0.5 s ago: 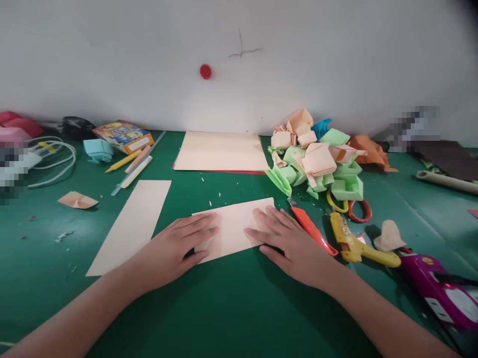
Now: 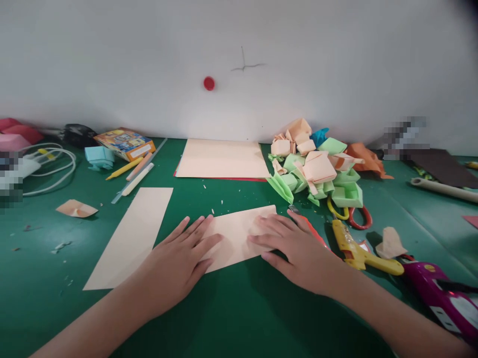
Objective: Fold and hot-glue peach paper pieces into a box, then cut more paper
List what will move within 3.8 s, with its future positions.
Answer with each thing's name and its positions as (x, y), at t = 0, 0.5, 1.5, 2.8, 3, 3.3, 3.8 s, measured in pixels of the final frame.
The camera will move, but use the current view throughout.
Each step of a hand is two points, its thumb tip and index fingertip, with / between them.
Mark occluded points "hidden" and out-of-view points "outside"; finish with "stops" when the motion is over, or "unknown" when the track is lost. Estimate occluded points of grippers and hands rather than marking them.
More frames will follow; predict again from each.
folded peach paper sheet: (238, 238) (238, 239) (240, 237) (235, 242) (235, 242) (235, 242) (236, 248)
left hand: (208, 256)/(222, 239) (210, 257)/(226, 236) (207, 268)/(223, 237) (199, 271)/(219, 241) (199, 271)/(220, 241) (199, 271)/(219, 237) (196, 265)/(217, 240)
right hand: (264, 253)/(249, 242) (229, 239)/(219, 219) (278, 216)/(270, 206) (260, 262)/(246, 234) stops

